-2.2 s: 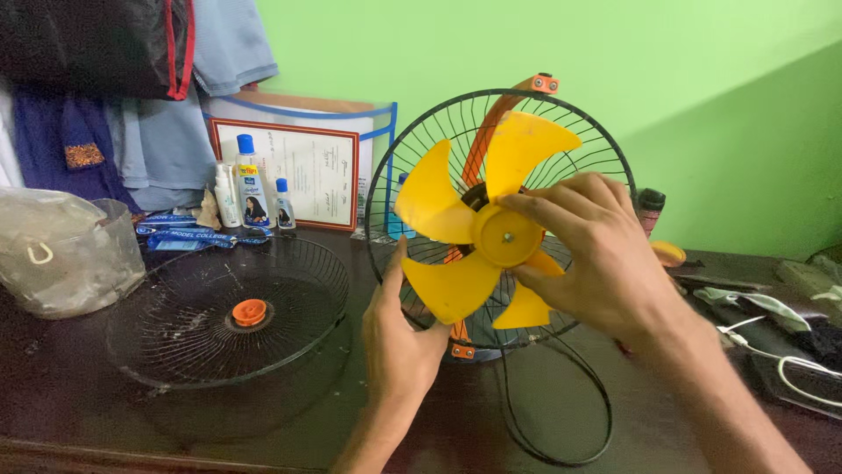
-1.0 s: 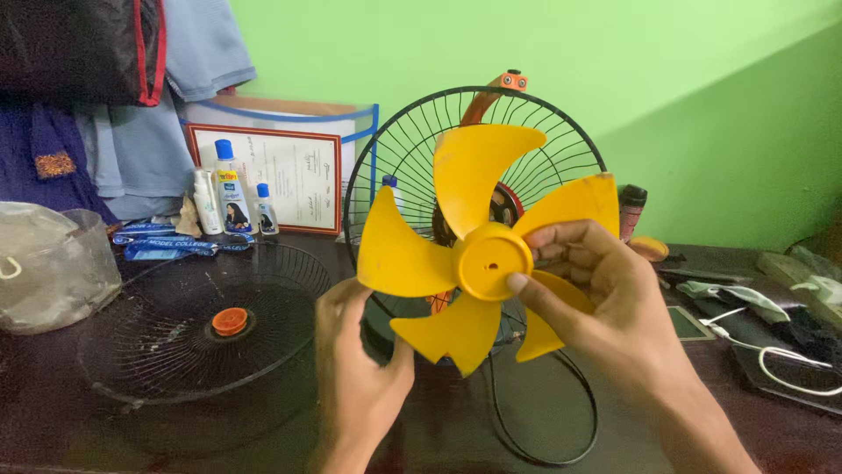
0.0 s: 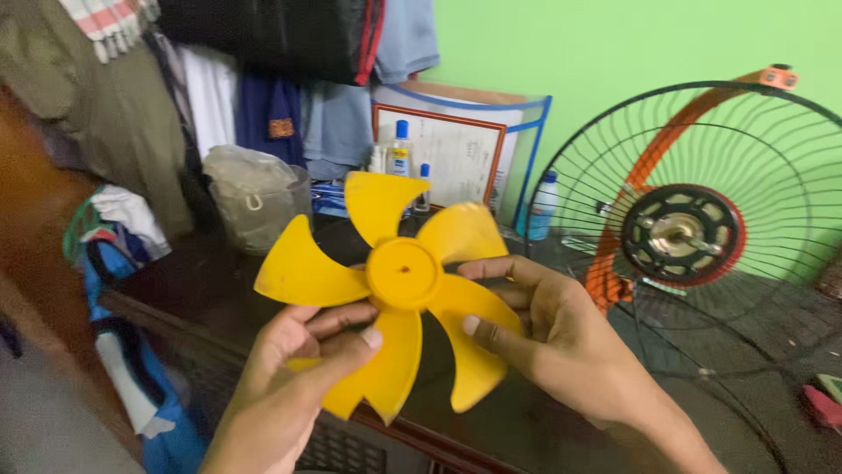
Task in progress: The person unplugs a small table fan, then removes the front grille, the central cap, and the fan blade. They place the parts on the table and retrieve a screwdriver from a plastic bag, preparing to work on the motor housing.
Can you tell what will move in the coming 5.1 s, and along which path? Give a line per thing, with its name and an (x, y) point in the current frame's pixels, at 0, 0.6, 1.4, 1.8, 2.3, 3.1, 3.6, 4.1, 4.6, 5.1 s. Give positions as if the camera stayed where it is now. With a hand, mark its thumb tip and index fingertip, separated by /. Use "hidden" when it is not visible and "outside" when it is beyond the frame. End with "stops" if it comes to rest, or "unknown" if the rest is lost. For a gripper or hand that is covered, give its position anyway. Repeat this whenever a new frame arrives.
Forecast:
yellow fan blade: (404, 273) (385, 247) (386, 274) stops
orange table fan with black rear grille: (680, 236) (680, 236) (680, 236) (678, 224) (670, 230) (671, 229) (667, 233) (671, 228) (668, 231) (662, 243)
left hand: (364, 344)/(359, 309) (330, 291)/(320, 262) (373, 311)/(372, 274) (602, 256)/(526, 169) (571, 255)/(522, 196) (555, 264)/(522, 195) (560, 272)/(521, 199) (583, 287)/(571, 250) (582, 288)/(580, 262) (589, 360)/(570, 315)
right hand: (469, 326)/(456, 274) (438, 268)/(440, 248) (464, 340)/(467, 299) (692, 241)/(699, 208) (678, 258)/(701, 219) (682, 244)/(688, 221) (704, 291)/(757, 231) (675, 330)/(746, 250) (712, 357)/(765, 285) (641, 430)/(642, 366)

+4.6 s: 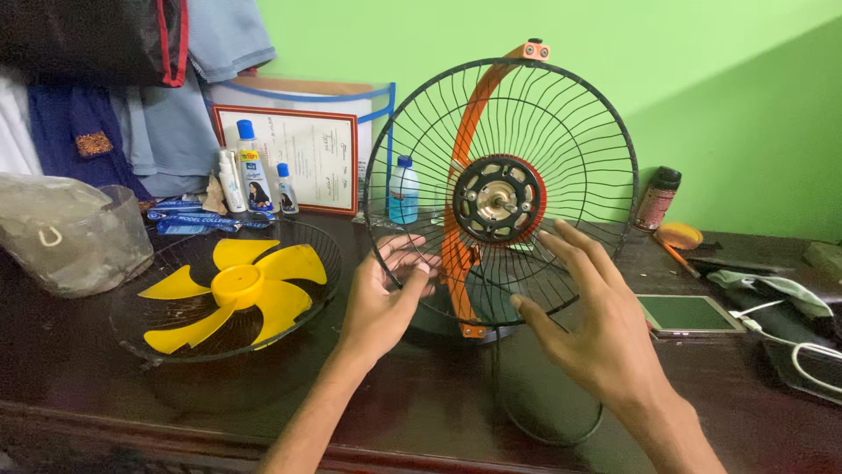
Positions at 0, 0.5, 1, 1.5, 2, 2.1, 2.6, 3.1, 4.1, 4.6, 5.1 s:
crumpled translucent plastic bag: (55, 221) (55, 221) (55, 221) (39, 237) (69, 230) (74, 233) (35, 227) (66, 227) (81, 242) (66, 264) (128, 201)
clear plastic tub of screws: (86, 248) (86, 248) (86, 248) (86, 248) (86, 248) (86, 248) (86, 248) (82, 249) (42, 229) (22, 241) (62, 253)
small clear-handled screwdriver: hidden hidden hidden hidden hidden hidden (68, 172) (244, 213) (265, 250) (174, 183) (95, 124)
left hand: (424, 266)/(421, 241) (427, 332)/(412, 294) (150, 323)/(152, 285) (33, 252)/outside (9, 256)/outside outside outside (45, 293)/(63, 224) (25, 299)/(36, 282) (20, 299)/(34, 270) (2, 308)/(4, 275)
right hand: (518, 305)/(545, 234) (472, 384)/(465, 327) (279, 352)/(255, 304) (77, 243)/(69, 208) (87, 230)/(82, 208) (88, 235)/(89, 210) (49, 184)/(65, 149) (208, 229)/(244, 224) (246, 265)/(255, 269) (54, 255)/(52, 227) (86, 181)/(93, 156)

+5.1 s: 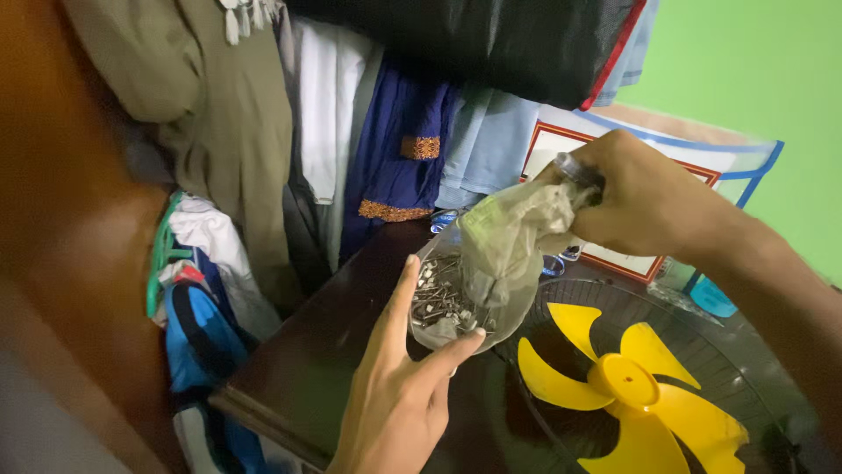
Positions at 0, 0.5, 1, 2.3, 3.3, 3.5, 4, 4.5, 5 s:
crumpled translucent plastic bag: (510, 244) (555, 166) (546, 151) (513, 294) (434, 263) (417, 272) (388, 266) stops
clear plastic tub of screws: (463, 296) (459, 288) (450, 289) (436, 291) (430, 287) (416, 287) (406, 267) (385, 262) (385, 262)
small clear-handled screwdriver: (576, 174) (665, 106) (665, 85) (560, 242) (485, 253) (473, 254) (436, 261) (659, 471) outside
left hand: (450, 368)/(473, 337) (444, 345)/(436, 319) (441, 352)/(429, 335) (445, 345)/(418, 335) (413, 257)/(400, 252) (396, 233)/(388, 223) (374, 224)/(380, 212) (417, 291)/(367, 237) outside
right hand: (544, 236)/(539, 202) (606, 157)/(587, 149) (590, 120)/(574, 121) (562, 291)/(522, 266) (464, 271)/(461, 271) (447, 276)/(457, 282) (427, 277)/(439, 267) outside/(635, 459) outside

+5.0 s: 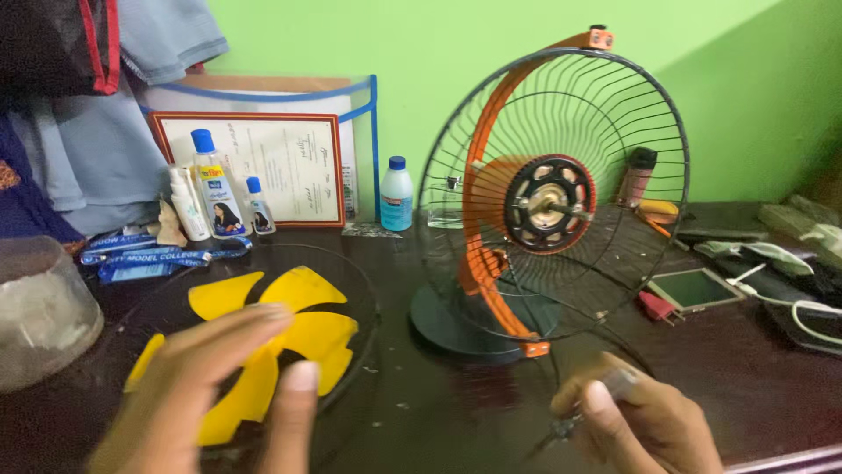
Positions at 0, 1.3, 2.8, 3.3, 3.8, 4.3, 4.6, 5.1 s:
orange table fan with black rear grille: (546, 204) (538, 208) (513, 214) (514, 210) (516, 210) (519, 210) (509, 208) (506, 208)
small clear-handled screwdriver: (595, 399) (644, 215) (680, 191) (632, 257) (624, 247) (621, 235) (586, 219) (564, 221)
left hand: (300, 368)/(268, 326) (553, 244)/(550, 162) (439, 215)/(442, 203) (462, 250)/(442, 205) (461, 249)/(442, 207) (463, 248)/(453, 217) (445, 240)/(447, 228) (443, 241)/(445, 227)
right hand: (583, 393)/(575, 395) (654, 222)/(642, 206) (668, 191)/(668, 180) (610, 255)/(606, 231) (607, 245)/(601, 227) (607, 233)/(605, 232) (577, 218)/(566, 229) (605, 243)/(580, 205)

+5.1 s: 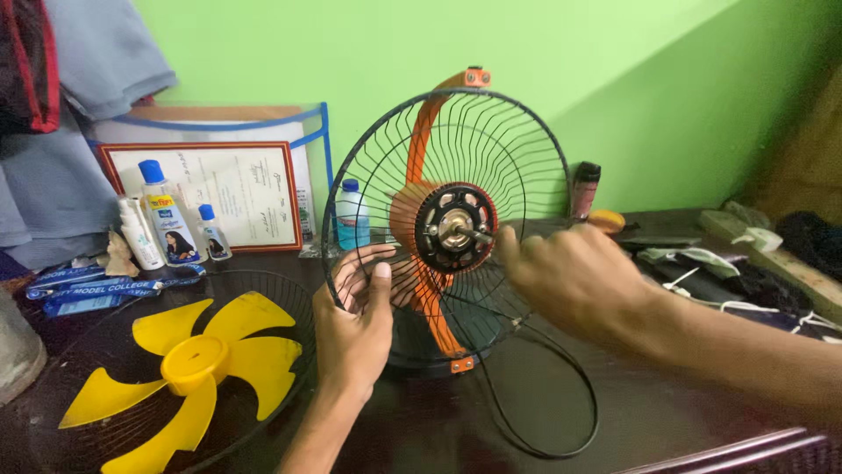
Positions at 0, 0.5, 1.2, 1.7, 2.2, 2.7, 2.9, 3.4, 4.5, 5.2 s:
small clear-handled screwdriver: (503, 241) (513, 240) (514, 243) (520, 240) (521, 241) (534, 248) (511, 242) (506, 231) (524, 231) (537, 240)
right hand: (538, 260)/(517, 226) (520, 244)/(505, 259) (513, 241)/(505, 261) (510, 245)/(522, 270) (520, 248)/(527, 256) (518, 256)/(527, 245) (520, 240)/(507, 253) (532, 253)/(544, 254) (529, 226)/(533, 190) (531, 243)/(529, 203)

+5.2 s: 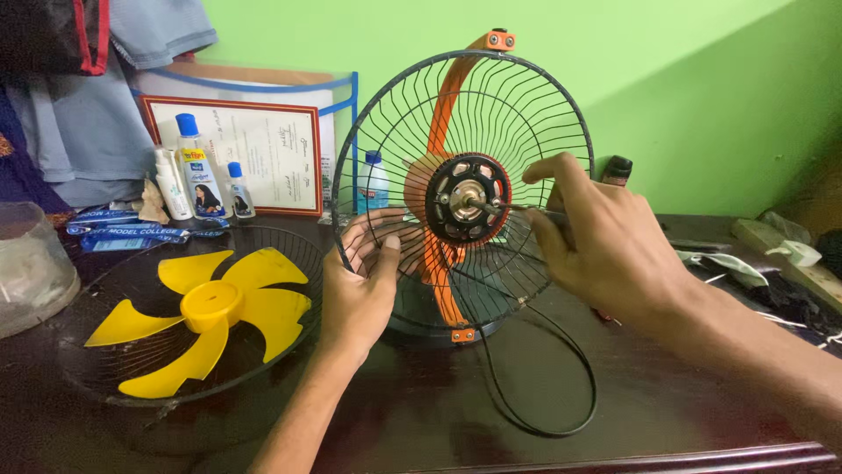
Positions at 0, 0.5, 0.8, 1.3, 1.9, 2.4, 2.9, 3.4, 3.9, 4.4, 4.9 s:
small clear-handled screwdriver: (539, 213) (535, 218) (531, 216) (538, 217) (527, 212) (539, 211) (523, 207) (520, 208) (534, 204) (539, 193) (533, 198)
right hand: (533, 216)/(535, 175) (530, 231)/(538, 219) (529, 231)/(531, 213) (535, 226)/(543, 228) (529, 223)/(519, 202) (529, 222)/(526, 186) (531, 197)/(532, 186) (533, 196)/(540, 204) (522, 210)/(516, 186) (533, 202)/(522, 172) (526, 189)/(515, 158)

